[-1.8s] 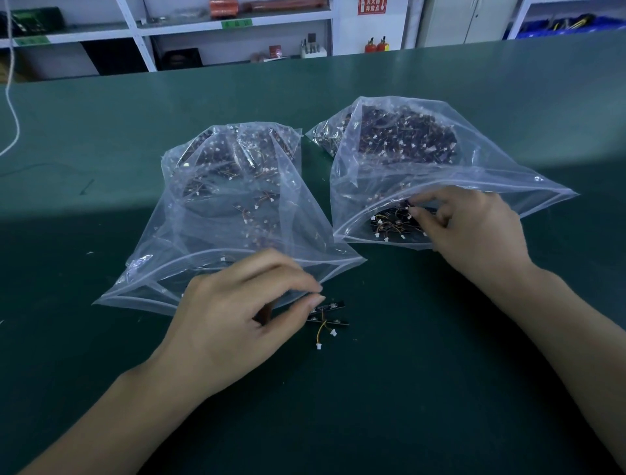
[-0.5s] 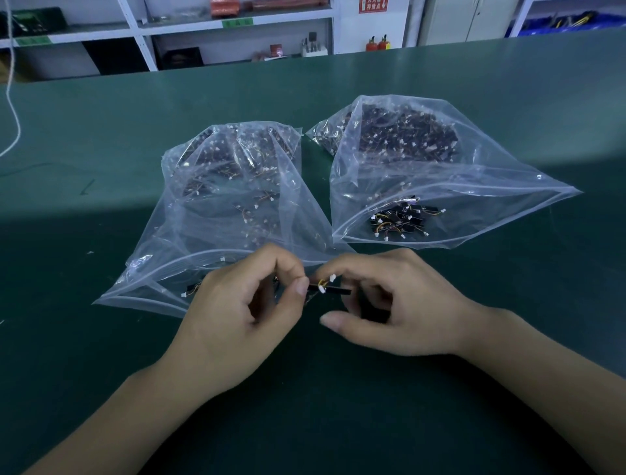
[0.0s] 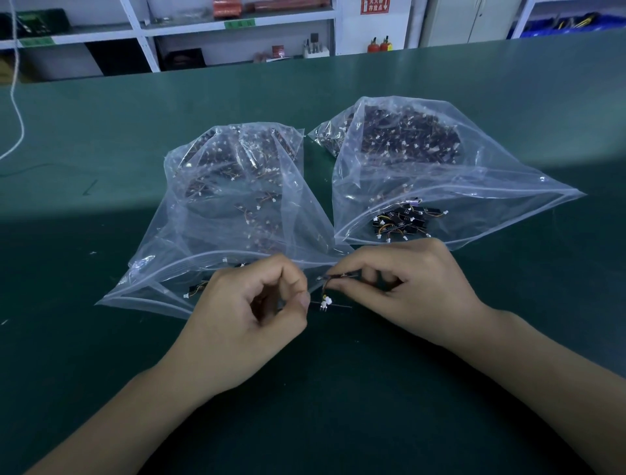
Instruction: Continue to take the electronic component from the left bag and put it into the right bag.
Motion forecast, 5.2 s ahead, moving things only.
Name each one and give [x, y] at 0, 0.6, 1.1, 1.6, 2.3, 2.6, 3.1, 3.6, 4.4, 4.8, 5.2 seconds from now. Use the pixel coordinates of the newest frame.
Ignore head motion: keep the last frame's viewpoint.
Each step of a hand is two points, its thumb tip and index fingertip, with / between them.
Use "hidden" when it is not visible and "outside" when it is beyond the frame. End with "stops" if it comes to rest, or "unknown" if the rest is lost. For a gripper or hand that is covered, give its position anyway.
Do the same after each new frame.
small black wired circuit strip: [329, 305] [340, 299] [329, 275] [326, 270] [323, 279] [324, 279] [365, 244] [405, 212] hidden hidden hidden
small black wired circuit strip: [338, 278] [340, 280] [335, 300] [335, 300] [335, 300] [335, 300] [335, 300] [335, 300] [342, 313] [325, 279] [323, 279]
left hand: [307, 303]/[298, 312] [313, 291]/[309, 301] [299, 277]/[299, 275] [298, 276]/[298, 273] [305, 276]/[302, 280] [305, 277]/[302, 281] [311, 289]/[309, 281] [331, 324]/[337, 309] [320, 310]/[333, 307] [305, 286]/[301, 275] [311, 283]/[293, 276]
right hand: [333, 273]/[337, 272] [343, 280]/[333, 275] [366, 266]/[337, 261] [337, 263]/[341, 256] [339, 271]/[342, 269] [340, 274]/[343, 271] [374, 241]/[373, 238] [409, 206]/[407, 222] [374, 237]/[362, 237] [347, 273]/[339, 263] [342, 269]/[340, 262]

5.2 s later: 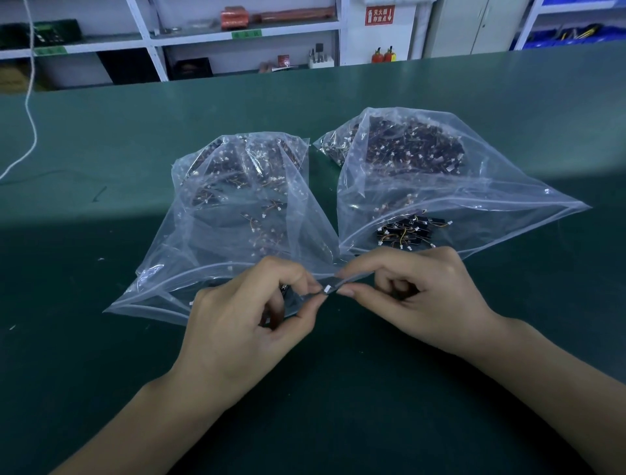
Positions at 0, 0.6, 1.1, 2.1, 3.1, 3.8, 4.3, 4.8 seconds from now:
small black wired circuit strip: [330, 290] [330, 292] [329, 294] [419, 221] hidden hidden hidden hidden
small black wired circuit strip: hidden hidden hidden hidden [276, 288] hidden hidden [333, 292]
left hand: [317, 293]/[300, 286] [314, 297]/[304, 292] [318, 303]/[315, 298] [295, 279]/[262, 310] [274, 295]/[277, 291] unknown
right hand: [347, 279]/[346, 272] [346, 285]/[350, 281] [344, 287]/[349, 281] [411, 219]/[412, 221] [399, 231]/[389, 230] [363, 267]/[350, 253] unknown

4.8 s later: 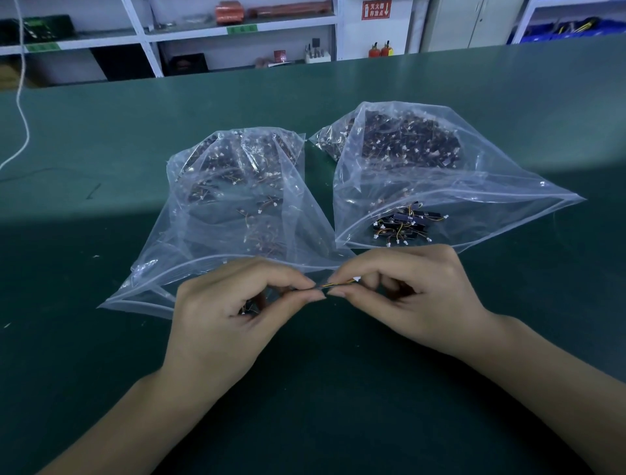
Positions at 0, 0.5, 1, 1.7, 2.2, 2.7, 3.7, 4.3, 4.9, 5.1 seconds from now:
small black wired circuit strip: [328, 286] [327, 286] [326, 283] [326, 283] [325, 283] [324, 283] [408, 211] hidden hidden hidden
left hand: [317, 288]/[314, 291] [313, 286]/[305, 285] [310, 284]/[302, 283] [312, 288]/[305, 284] [311, 287]/[304, 284] [311, 284]/[304, 283] [292, 273]/[278, 297] [285, 295]/[277, 285] [264, 280]/[261, 270] [256, 286]/[263, 277]
right hand: [334, 276]/[332, 272] [337, 277]/[339, 274] [333, 283]/[336, 270] [337, 281]/[338, 273] [335, 280]/[334, 270] [335, 283]/[334, 276] [405, 213]/[411, 216] [419, 215]/[434, 228] [396, 220]/[391, 224] [394, 221]/[388, 225]

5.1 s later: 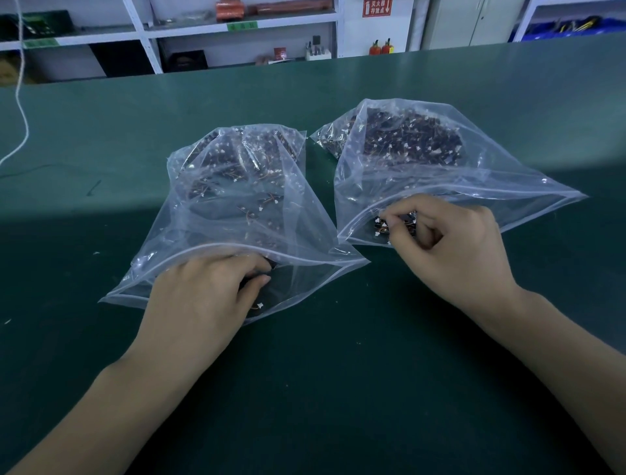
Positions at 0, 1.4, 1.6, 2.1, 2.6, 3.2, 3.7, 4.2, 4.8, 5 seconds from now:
small black wired circuit strip: [264, 269] [329, 278] [330, 277] [329, 280] [328, 284] [367, 243] [416, 214] hidden hidden hidden
small black wired circuit strip: hidden hidden hidden hidden hidden hidden hidden [268, 275] [306, 281] [308, 276]
left hand: [258, 284]/[265, 274] [311, 282]/[315, 273] [307, 275]/[303, 273] [308, 282]/[304, 286] [309, 285]/[305, 289] [299, 274]/[272, 311] [278, 270]/[271, 267] [268, 285]/[273, 272] [298, 280]/[301, 281] [298, 276]/[303, 274]
right hand: [397, 218]/[390, 223] [348, 260]/[349, 255] [340, 274]/[344, 262] [339, 280]/[347, 277] [340, 283]/[348, 279] [376, 242]/[380, 238] [428, 215]/[443, 227] [391, 217]/[423, 248] [373, 230]/[415, 266] [362, 246]/[386, 278]

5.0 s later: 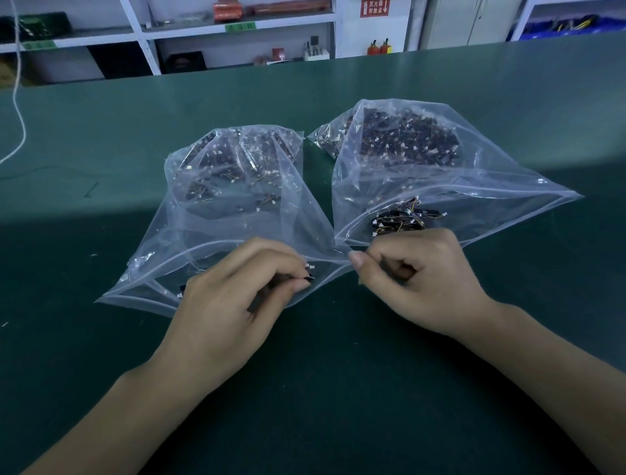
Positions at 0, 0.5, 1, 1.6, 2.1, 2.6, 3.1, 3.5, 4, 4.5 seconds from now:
small black wired circuit strip: [304, 277] [316, 276] [322, 269] [323, 275] [354, 247] [400, 216] hidden hidden hidden hidden
small black wired circuit strip: hidden [309, 305] [327, 321] [327, 321] [327, 321] [327, 321] [315, 322] [336, 307] [342, 262] [324, 275]
left hand: [294, 277]/[299, 275] [304, 276]/[303, 275] [302, 275]/[304, 268] [301, 279]/[303, 275] [305, 279]/[294, 288] [335, 322]/[312, 321] [323, 323]/[314, 329] [318, 300]/[314, 300] [304, 270]/[291, 282] [299, 275]/[302, 274]
right hand: [358, 247]/[383, 278] [334, 276]/[338, 278] [346, 258]/[341, 254] [343, 269]/[343, 267] [369, 243]/[368, 242] [406, 216]/[403, 215] [410, 211]/[403, 234] [346, 273]/[346, 282] [353, 256]/[349, 256] [342, 266]/[333, 262]

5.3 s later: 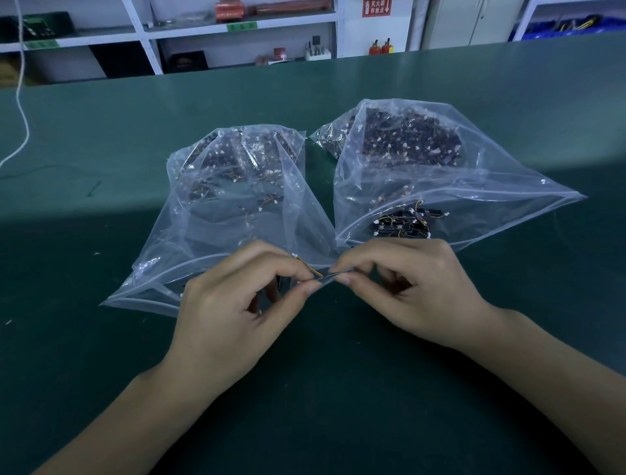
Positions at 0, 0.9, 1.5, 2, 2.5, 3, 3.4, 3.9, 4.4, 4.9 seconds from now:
small black wired circuit strip: [328, 276] [376, 224] [399, 214] hidden hidden hidden hidden hidden hidden hidden
small black wired circuit strip: hidden hidden hidden hidden [283, 276] [306, 277] [327, 271] [325, 273] [326, 281] [326, 283]
left hand: [309, 275]/[303, 278] [299, 269]/[268, 305] [281, 284]/[273, 271] [255, 275]/[263, 274] [275, 266]/[277, 270] [293, 270]/[302, 261] [299, 278]/[302, 278] [310, 280]/[308, 262] [310, 277]/[305, 281] [312, 280]/[304, 284]
right hand: [344, 264]/[340, 265] [395, 221]/[386, 215] [405, 211]/[406, 221] [394, 211]/[394, 220] [391, 213]/[389, 221] [366, 245]/[358, 240] [341, 272]/[338, 248] [348, 264]/[347, 254] [346, 268]/[347, 269] [345, 273]/[346, 274]

